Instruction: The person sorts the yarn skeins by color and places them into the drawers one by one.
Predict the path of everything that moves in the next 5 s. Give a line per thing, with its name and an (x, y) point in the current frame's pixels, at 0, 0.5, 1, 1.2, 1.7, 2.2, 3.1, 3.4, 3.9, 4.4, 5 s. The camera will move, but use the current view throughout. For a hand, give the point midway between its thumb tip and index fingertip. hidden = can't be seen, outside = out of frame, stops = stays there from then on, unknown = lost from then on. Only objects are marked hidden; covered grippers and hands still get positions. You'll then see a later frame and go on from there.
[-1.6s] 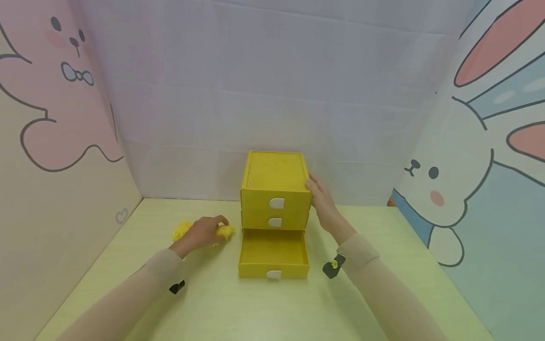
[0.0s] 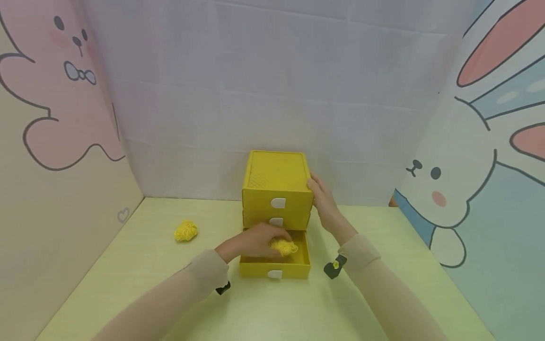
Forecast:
long yellow yarn skein: (284, 247) (292, 252) stops
round yellow yarn skein: (186, 231) (186, 231) (186, 231) (186, 231) (186, 231) (186, 231) (186, 231) (186, 231) (186, 231) (188, 231) (197, 235)
left hand: (285, 250) (295, 253) (295, 256) (295, 255) (287, 251) (274, 243) (229, 230) (211, 220) (192, 218) (191, 227) (200, 235)

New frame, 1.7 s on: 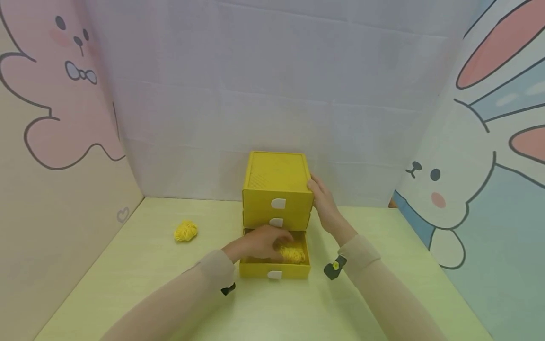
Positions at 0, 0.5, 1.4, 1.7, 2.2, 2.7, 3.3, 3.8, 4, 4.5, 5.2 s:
round yellow yarn skein: (186, 231) (186, 231) (186, 231) (186, 231) (186, 231) (188, 231) (197, 235) (208, 237) (219, 237) (241, 238) (261, 246)
left hand: (287, 252) (274, 244) (229, 231) (211, 221) (192, 219) (191, 228) (200, 236) (213, 238) (223, 239) (245, 239) (265, 248)

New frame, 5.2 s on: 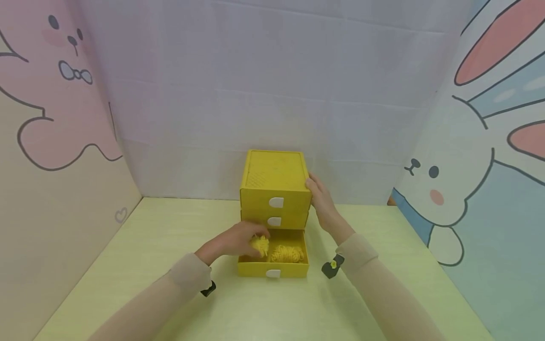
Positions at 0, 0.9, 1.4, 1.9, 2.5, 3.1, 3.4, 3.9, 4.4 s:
left hand: (264, 247) (266, 254) (263, 244) (266, 255) (266, 271) (265, 279) (266, 278) (272, 276) (275, 275)

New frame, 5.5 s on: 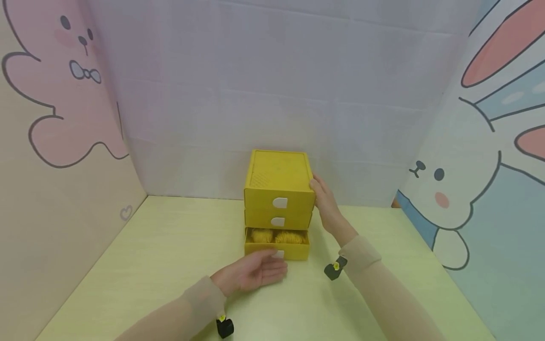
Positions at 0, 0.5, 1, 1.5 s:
left hand: (278, 255) (278, 246) (277, 243) (277, 241)

